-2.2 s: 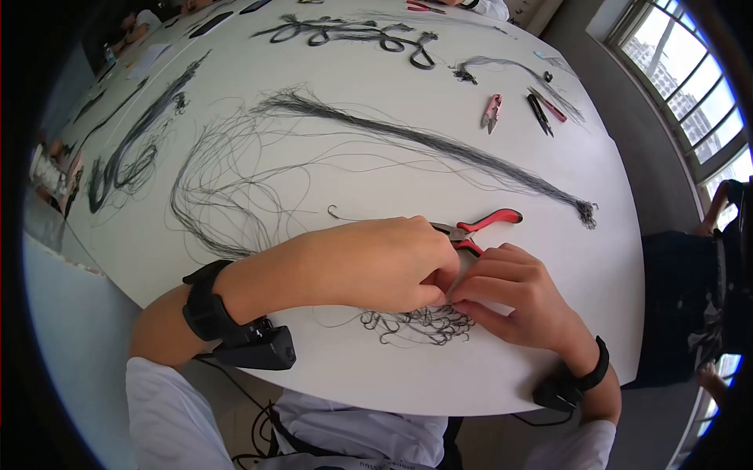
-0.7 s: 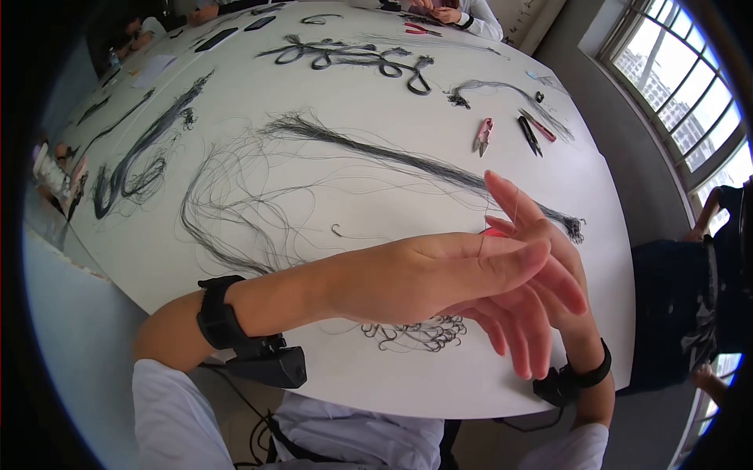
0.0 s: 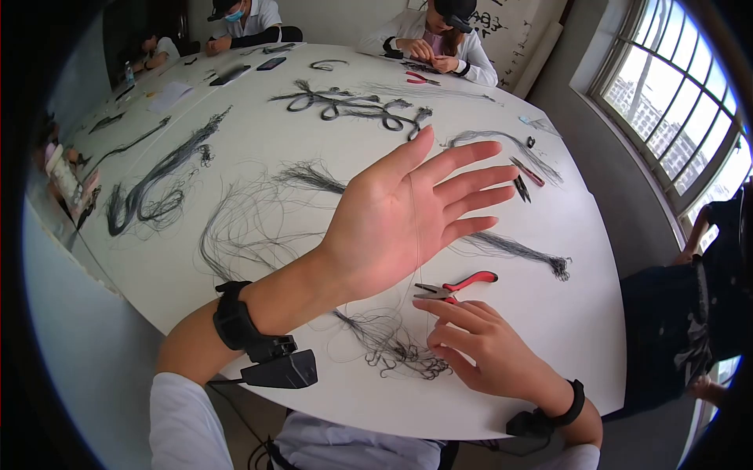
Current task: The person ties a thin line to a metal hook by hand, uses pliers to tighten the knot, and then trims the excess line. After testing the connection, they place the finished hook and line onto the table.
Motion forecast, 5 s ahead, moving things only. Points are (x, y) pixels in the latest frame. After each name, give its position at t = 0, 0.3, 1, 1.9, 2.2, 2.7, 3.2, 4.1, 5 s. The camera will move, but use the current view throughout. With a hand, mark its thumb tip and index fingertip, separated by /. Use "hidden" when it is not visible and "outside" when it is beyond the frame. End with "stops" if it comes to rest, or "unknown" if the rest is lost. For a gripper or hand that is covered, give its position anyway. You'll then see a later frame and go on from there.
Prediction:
metal hook with thin line: (418, 241) (408, 210) hidden (486, 236) (439, 227) (451, 265) (481, 287) (474, 291) (467, 238)
left hand: (422, 115)/(499, 152) (384, 104)/(459, 131) (460, 244)/(456, 291) (426, 93)/(600, 158) (461, 90)/(504, 90) (495, 148)/(518, 181) (484, 270)/(454, 327) (465, 292)/(459, 341) (463, 243)/(470, 280)
right hand: (441, 350)/(441, 345) (442, 356)/(442, 350) (487, 340)/(487, 345) (478, 253)/(474, 261) (447, 306)/(448, 306) (429, 336)/(435, 332) (491, 313)/(493, 304) (493, 294)/(491, 270) (427, 349)/(429, 349)

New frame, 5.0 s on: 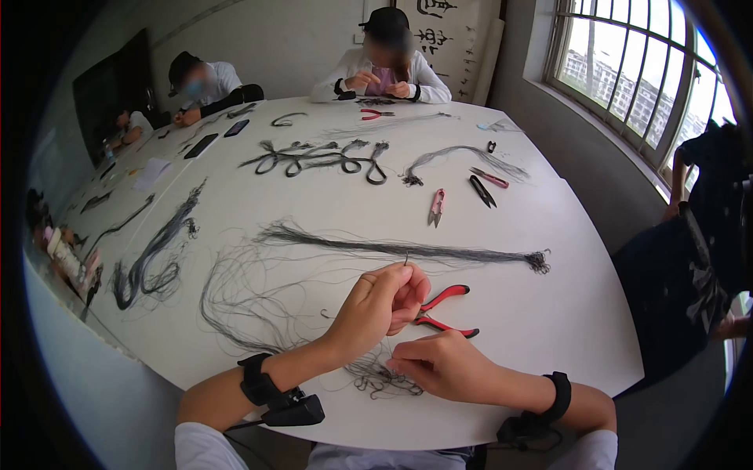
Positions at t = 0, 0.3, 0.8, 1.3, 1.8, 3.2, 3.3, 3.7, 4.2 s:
red-handled pliers: (421, 314) (421, 314) (421, 314) (421, 314) (421, 314) (424, 300) (444, 276) (426, 296) (423, 299)
metal hook with thin line: (406, 262) (422, 312) (422, 321) (420, 321) (420, 318) (389, 285) (386, 282) (394, 290) (392, 294)
left hand: (403, 267)/(417, 298) (417, 316)/(419, 359) (415, 325)/(422, 360) (415, 323)/(416, 358) (411, 318)/(421, 343) (379, 292)/(393, 307) (376, 290)/(390, 303) (384, 294)/(403, 302) (387, 296)/(407, 302)
right hand: (400, 366)/(403, 366) (445, 310)/(437, 297) (445, 331)/(436, 320) (439, 324)/(428, 314) (442, 319)/(430, 314) (442, 316)/(449, 309) (450, 300)/(455, 292) (434, 319)/(441, 310) (429, 318)/(444, 311)

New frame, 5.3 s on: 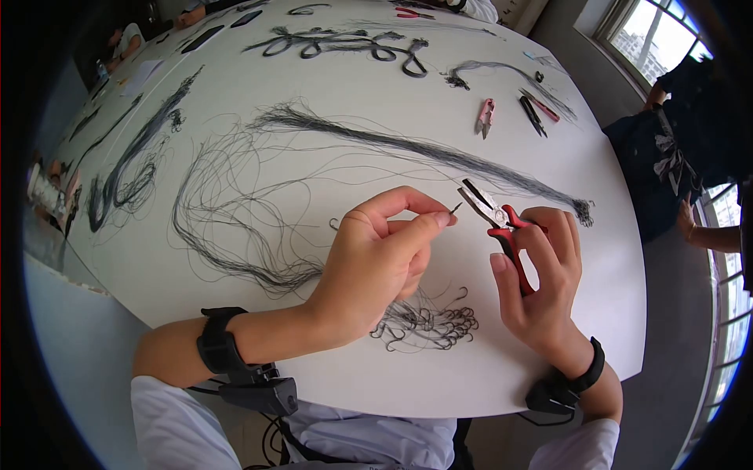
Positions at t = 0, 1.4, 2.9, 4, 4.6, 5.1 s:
red-handled pliers: (499, 219) (483, 234) (513, 191) (496, 266) (500, 250) (499, 251)
metal hook with thin line: (454, 210) (458, 222) (442, 223) (473, 274) (454, 221) (456, 220)
left hand: (442, 218)/(451, 222) (446, 222)/(454, 227) (426, 215)/(431, 219) (456, 274)/(464, 282) (434, 226)/(444, 230) (441, 230)/(442, 238)
right hand: (492, 254)/(512, 247) (488, 261)/(505, 233) (511, 220)/(509, 220) (489, 287)/(485, 266) (495, 264)/(523, 239) (492, 268)/(520, 243)

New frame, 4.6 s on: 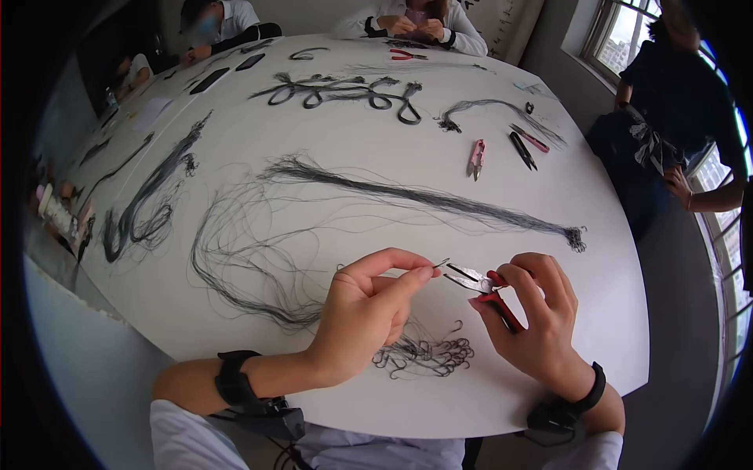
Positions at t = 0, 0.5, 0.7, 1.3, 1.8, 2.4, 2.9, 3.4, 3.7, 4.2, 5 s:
red-handled pliers: (485, 286) (484, 287) (484, 287) (484, 286) (479, 294) (477, 290) (476, 293) (476, 296) (475, 298) (478, 307) (484, 315)
metal hook with thin line: (441, 264) (443, 264) (440, 262) (443, 264) (444, 271) (450, 269) (458, 275) (458, 279) (458, 282) (458, 291) (462, 301)
left hand: (424, 270)/(434, 272) (429, 274)/(431, 280) (427, 273)/(431, 276) (429, 276)/(432, 281) (426, 276)/(430, 280) (425, 279)/(440, 271) (435, 293)/(454, 284) (438, 300)/(447, 287) (435, 303)/(447, 287) (432, 311)/(449, 293) (443, 315)/(457, 306)
right hand: (482, 298)/(505, 275) (480, 301)/(503, 279) (481, 302)/(503, 280) (482, 302)/(504, 278) (478, 310)/(497, 288) (479, 307)/(495, 276) (479, 311)/(493, 276) (473, 311)/(488, 275) (473, 313)/(489, 276) (471, 319)/(491, 285) (477, 320)/(497, 302)

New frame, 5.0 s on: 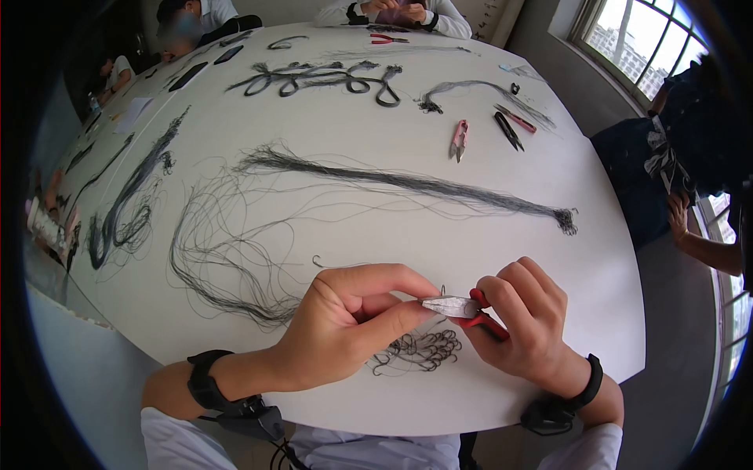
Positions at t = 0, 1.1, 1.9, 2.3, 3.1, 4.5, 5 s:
red-handled pliers: (467, 308) (462, 269) (469, 247) (455, 267) stops
metal hook with thin line: (442, 293) (444, 261) (431, 258) (448, 281) (468, 322) (466, 292) (539, 212)
left hand: (420, 309)/(436, 300) (418, 270)/(423, 278) (415, 264)/(420, 271) (427, 281)/(436, 288) (440, 322)/(460, 313) (408, 250)/(439, 229) (258, 125)/(306, 129)
right hand: (461, 312)/(481, 292) (456, 286)/(472, 310) (458, 272)/(474, 269) (459, 283)/(471, 250) (486, 327)/(476, 341) (489, 299)/(480, 299) (543, 212)/(539, 220)

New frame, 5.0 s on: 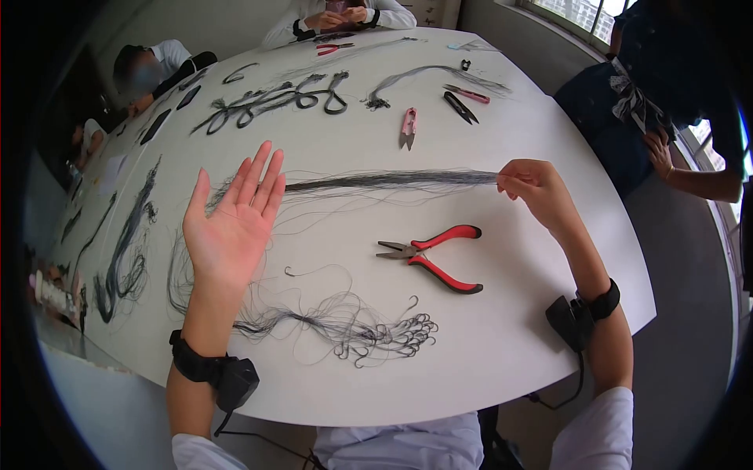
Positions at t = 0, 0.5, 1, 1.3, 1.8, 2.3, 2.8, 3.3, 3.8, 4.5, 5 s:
metal hook with thin line: (497, 180) (529, 179) hidden hidden hidden hidden hidden hidden hidden hidden hidden
metal hook with thin line: (414, 302) (414, 302) (414, 302) (410, 305) (408, 299) (392, 257) (336, 265) (328, 290) (405, 250) (356, 294) (330, 254)
left hand: (207, 166)/(252, 157) (187, 166)/(230, 156) (357, 262)/(371, 269) (364, 272)/(377, 276) (389, 313)/(390, 309) (303, 227)/(392, 279) (236, 170)/(296, 116) (213, 168)/(276, 101) (358, 255)/(405, 360) (320, 226)/(449, 332) (240, 142)/(331, 92)
right hand: (501, 179)/(499, 187) (536, 175)/(538, 183) (427, 296)/(419, 289) (419, 303)/(414, 299) (423, 295)/(416, 289) (423, 270)/(417, 266) (404, 290)/(407, 285) (387, 352)/(383, 344) (415, 222)/(418, 230) (410, 219)/(407, 217) (373, 299)/(373, 291)

